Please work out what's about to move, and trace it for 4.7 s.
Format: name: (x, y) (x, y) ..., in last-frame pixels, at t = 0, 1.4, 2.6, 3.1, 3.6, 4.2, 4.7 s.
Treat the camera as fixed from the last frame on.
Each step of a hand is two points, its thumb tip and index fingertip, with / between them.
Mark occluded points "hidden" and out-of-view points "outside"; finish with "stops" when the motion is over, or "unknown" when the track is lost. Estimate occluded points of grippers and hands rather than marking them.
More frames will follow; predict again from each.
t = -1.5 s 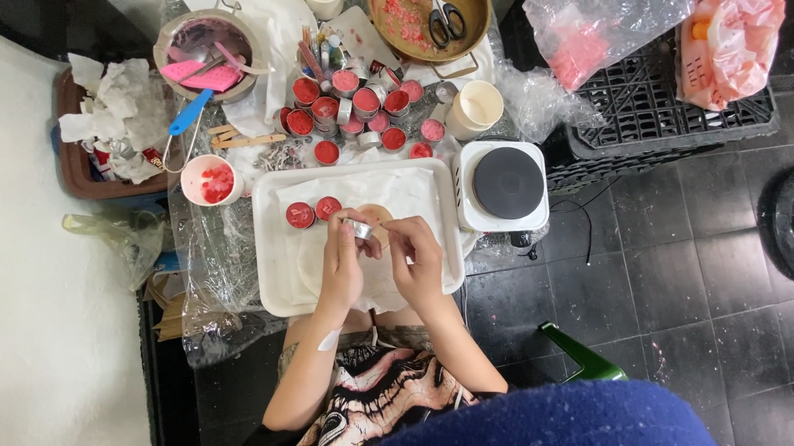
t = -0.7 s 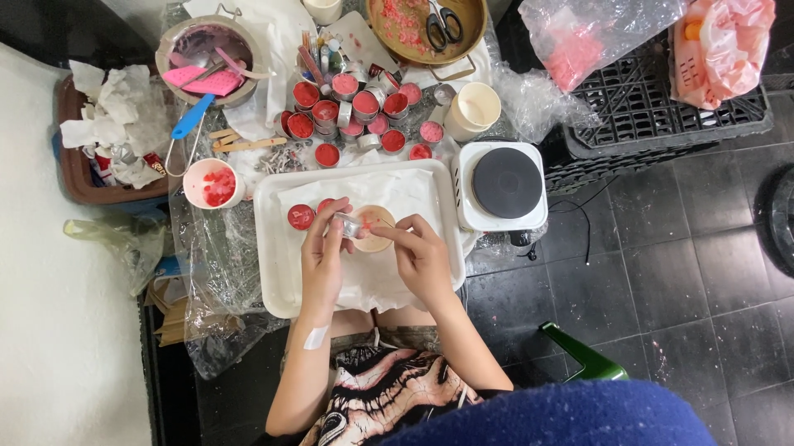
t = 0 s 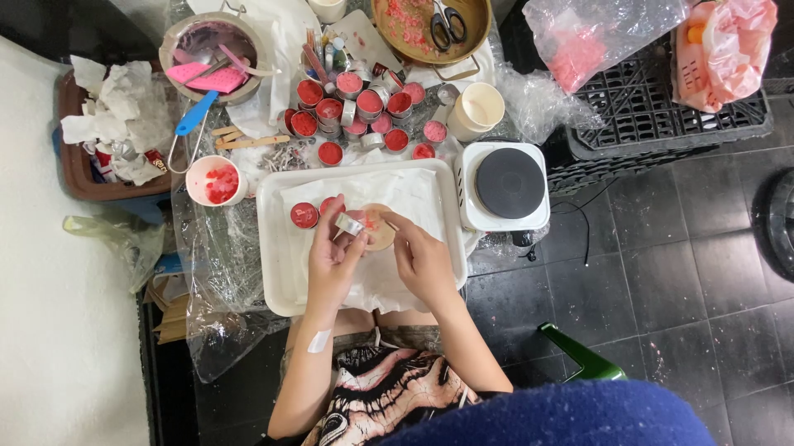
red tealight candle in metal cup: (349, 224) (365, 226) (355, 225) (354, 222) (359, 222) (372, 224) (381, 221)
thin scraping pick: (390, 224) (377, 234) (372, 225) (386, 223) (399, 221) (397, 224) (402, 215)
left hand: (364, 238)/(341, 199) (372, 237)/(367, 209) (367, 229)/(358, 208) (363, 232)/(357, 205) (371, 233)/(356, 195) (369, 241)/(362, 200) (363, 235)/(361, 233)
right hand: (398, 239)/(386, 212) (386, 236)/(381, 228) (393, 237)/(379, 221) (382, 243)/(369, 227) (384, 238)/(385, 229) (371, 239)/(377, 209) (387, 231)/(392, 207)

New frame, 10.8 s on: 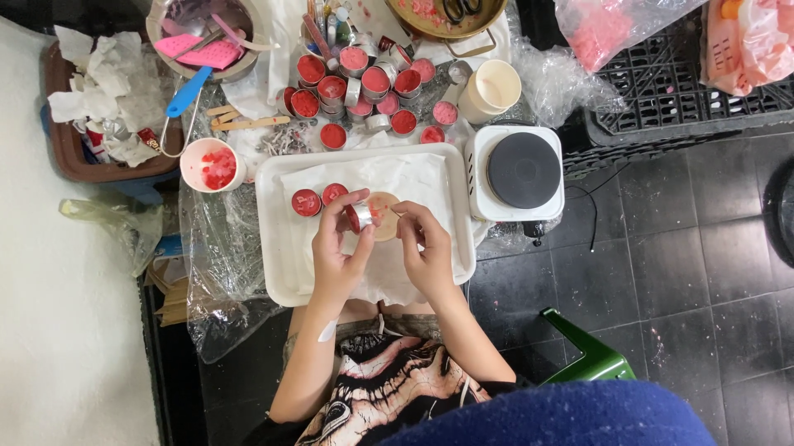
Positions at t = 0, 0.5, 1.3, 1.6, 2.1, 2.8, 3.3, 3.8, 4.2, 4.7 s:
red tealight candle in metal cup: (359, 217) (364, 215) (368, 218) (368, 220) (368, 224) (370, 227) (370, 228) (373, 229) (381, 229) (359, 215)
thin scraping pick: (392, 209) (388, 217) (390, 219) (383, 226) (380, 228) (381, 226) (384, 227) (387, 227) (390, 218) (385, 211)
left hand: (372, 225)/(358, 196) (381, 228)/(362, 193) (380, 229)/(368, 198) (382, 232)/(370, 199) (380, 230)/(371, 209) (383, 231)/(371, 218) (383, 231)/(371, 220) (389, 233)/(380, 220) (395, 238)/(381, 209) (377, 226)/(355, 198)
right hand: (402, 223)/(396, 207) (398, 224)/(396, 215) (399, 224)/(397, 216) (392, 229)/(385, 221) (388, 232)/(383, 222) (390, 231)/(385, 222) (396, 232)/(390, 222) (398, 231)/(392, 223) (400, 225)/(395, 214) (404, 226)/(391, 210)

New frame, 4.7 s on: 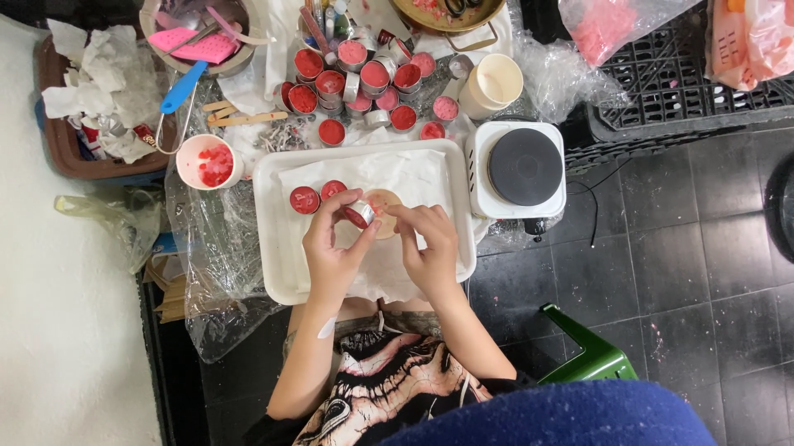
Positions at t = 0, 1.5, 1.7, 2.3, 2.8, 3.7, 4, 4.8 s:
red tealight candle in metal cup: (359, 213) (378, 214) (384, 210) (356, 211) (357, 214) (359, 213) (364, 216) (366, 219)
thin scraping pick: (385, 208) (405, 229) (406, 221) (383, 218) (376, 221) (403, 214) (384, 222) (386, 214)
left hand: (377, 224)/(354, 196) (360, 224)/(371, 190) (367, 222)/(374, 195) (359, 226)/(354, 194) (363, 227)/(353, 195) (365, 229)/(352, 190) (372, 229)/(361, 196) (375, 232)/(363, 201)
right hand: (404, 224)/(391, 207) (381, 232)/(391, 198) (386, 230)/(400, 198) (395, 218)/(389, 215) (377, 223)/(380, 217) (389, 224)/(388, 197) (391, 228)/(390, 211) (397, 221)/(393, 213)

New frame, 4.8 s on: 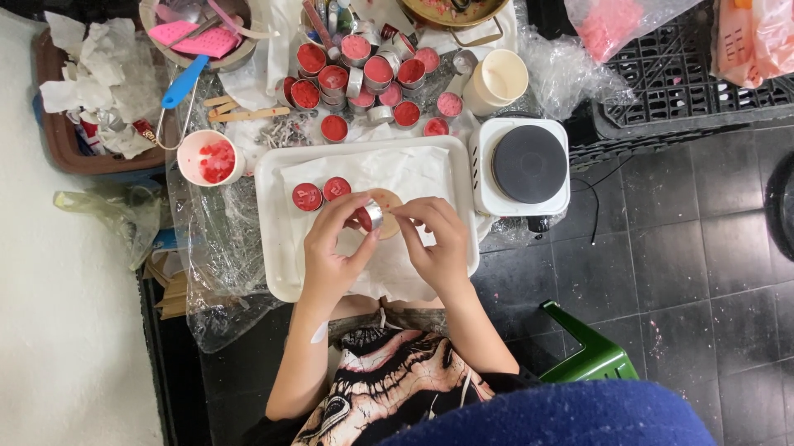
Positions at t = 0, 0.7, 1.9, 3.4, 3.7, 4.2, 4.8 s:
red tealight candle in metal cup: (368, 216) (377, 217) (370, 215) (375, 219) (345, 217) (356, 218) (358, 218)
left hand: (377, 229)/(366, 198) (383, 231)/(376, 195) (377, 225)/(367, 198) (382, 233)/(374, 201) (321, 216)/(346, 196) (337, 221)/(353, 191) (337, 220)/(356, 193)

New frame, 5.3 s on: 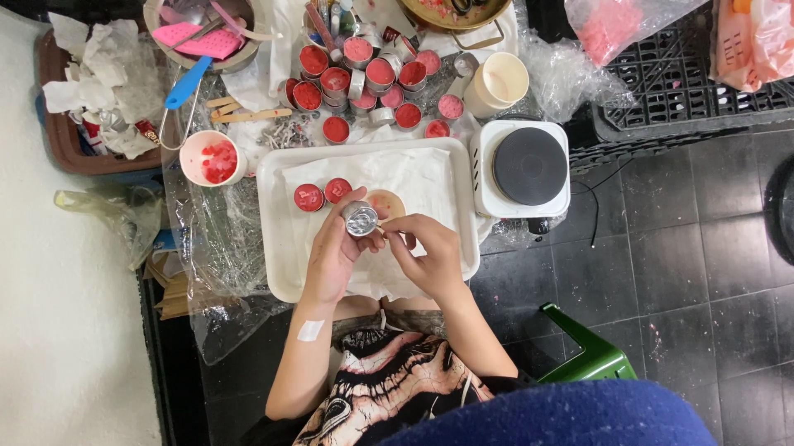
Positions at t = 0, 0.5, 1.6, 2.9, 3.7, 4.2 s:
left hand: (337, 217)/(363, 191) (345, 219)/(367, 202) (336, 209)/(370, 217) (343, 212)/(375, 206) (366, 217)/(378, 199) (364, 210)/(368, 191)

